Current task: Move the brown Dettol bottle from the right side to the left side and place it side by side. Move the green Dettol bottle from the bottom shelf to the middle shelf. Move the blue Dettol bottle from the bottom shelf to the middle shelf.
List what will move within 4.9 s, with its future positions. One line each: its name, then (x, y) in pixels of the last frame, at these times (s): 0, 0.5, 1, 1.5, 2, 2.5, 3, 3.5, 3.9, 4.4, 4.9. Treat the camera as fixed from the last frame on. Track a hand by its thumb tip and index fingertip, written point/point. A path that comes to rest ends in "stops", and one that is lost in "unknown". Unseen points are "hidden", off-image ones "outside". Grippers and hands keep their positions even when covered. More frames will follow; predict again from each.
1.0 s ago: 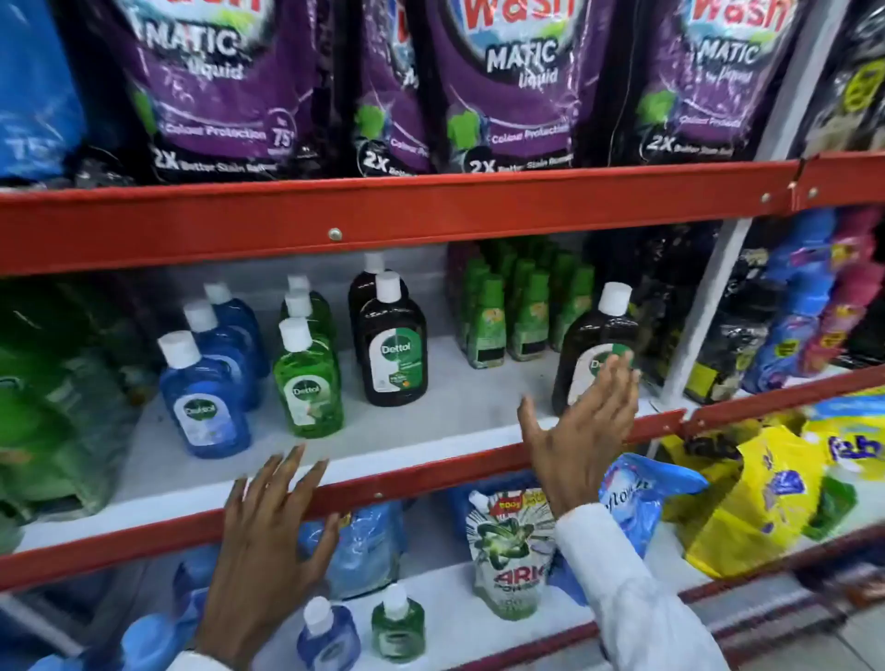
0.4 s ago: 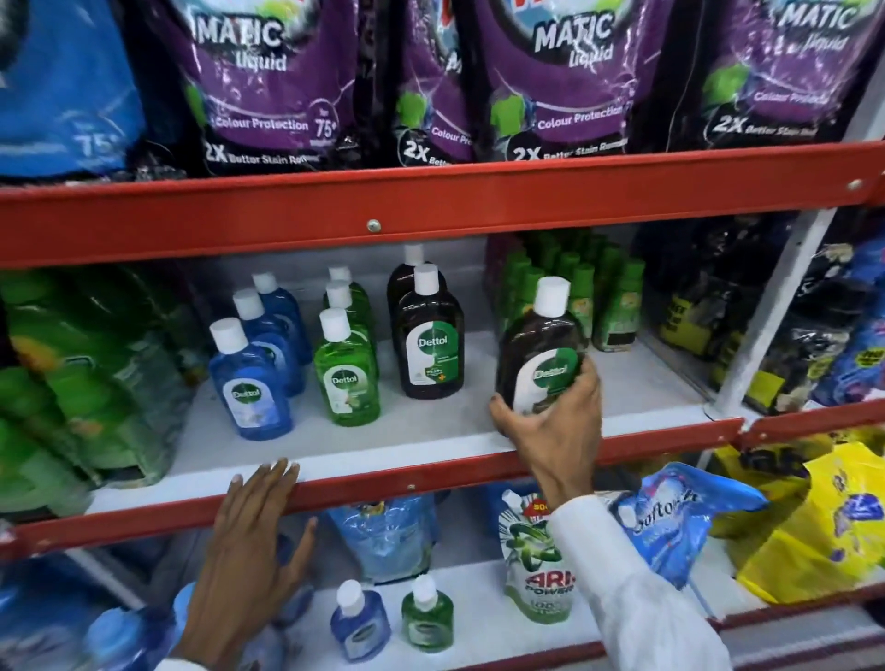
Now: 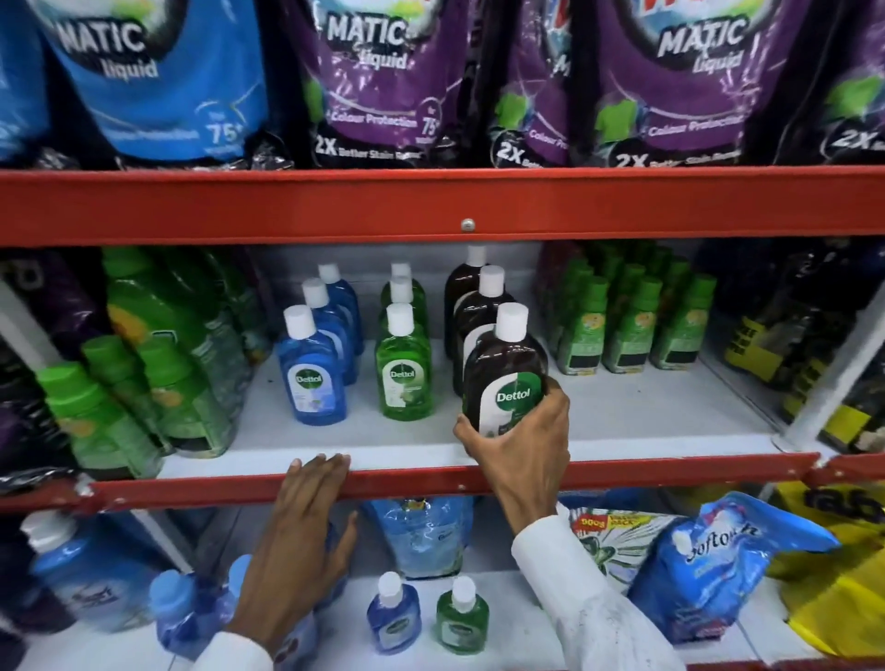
small green Dettol bottle: (462, 617) (462, 617) (454, 609) (400, 421) (399, 408) (393, 403) stops
small blue Dettol bottle: (394, 614) (394, 614) (394, 614) (394, 614) (394, 614) (394, 614) (386, 613) (279, 430) (290, 406) (308, 406) (307, 408)
left hand: (357, 516)/(347, 465) (335, 522)/(331, 466) (316, 515)/(318, 461) (312, 517)/(318, 460) (313, 516)/(316, 460) (311, 525)/(317, 462) (294, 524)/(298, 458) (238, 526)/(244, 467) (238, 497)/(237, 447) (293, 454)/(287, 433) (292, 456)/(287, 435)
right hand: (459, 418)/(539, 385) (498, 521)/(508, 479) (451, 629)/(449, 574) (394, 425)/(416, 363) (389, 410)/(415, 341) (403, 517)/(394, 496) (386, 629)/(378, 589) (270, 431)/(285, 366) (278, 406)/(288, 342) (321, 442)/(326, 424) (325, 444)/(328, 424)

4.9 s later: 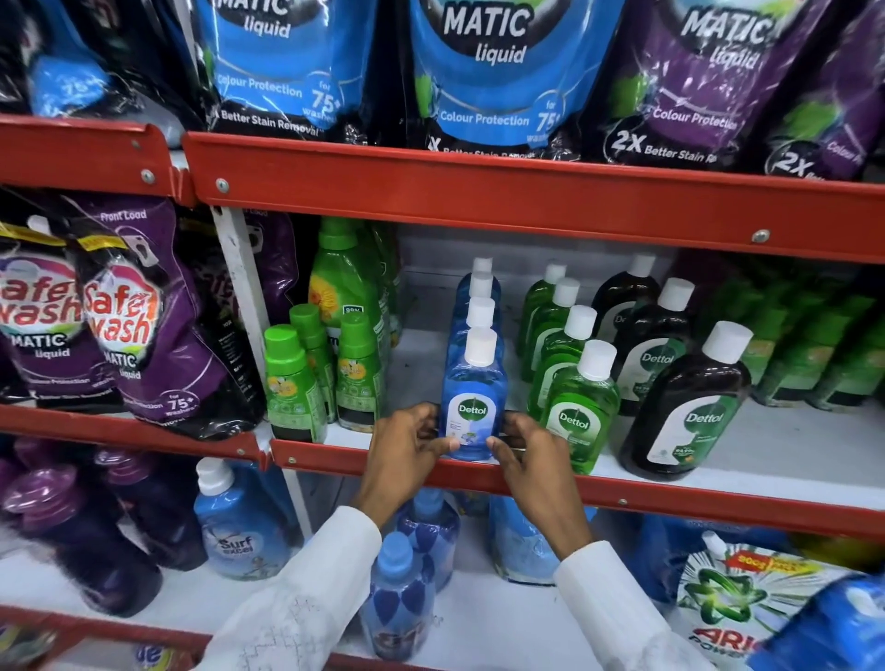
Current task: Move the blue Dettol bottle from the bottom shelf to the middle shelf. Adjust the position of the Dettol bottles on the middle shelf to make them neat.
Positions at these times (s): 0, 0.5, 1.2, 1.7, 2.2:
left hand: (458, 444)/(451, 422) (529, 463)/(524, 432) (556, 450)/(550, 424) (551, 449)/(543, 422) (556, 451)/(560, 434)
right hand: (491, 437)/(492, 417) (610, 453)/(623, 443) (597, 445)/(600, 417) (593, 444)/(598, 416) (652, 458)/(657, 444)

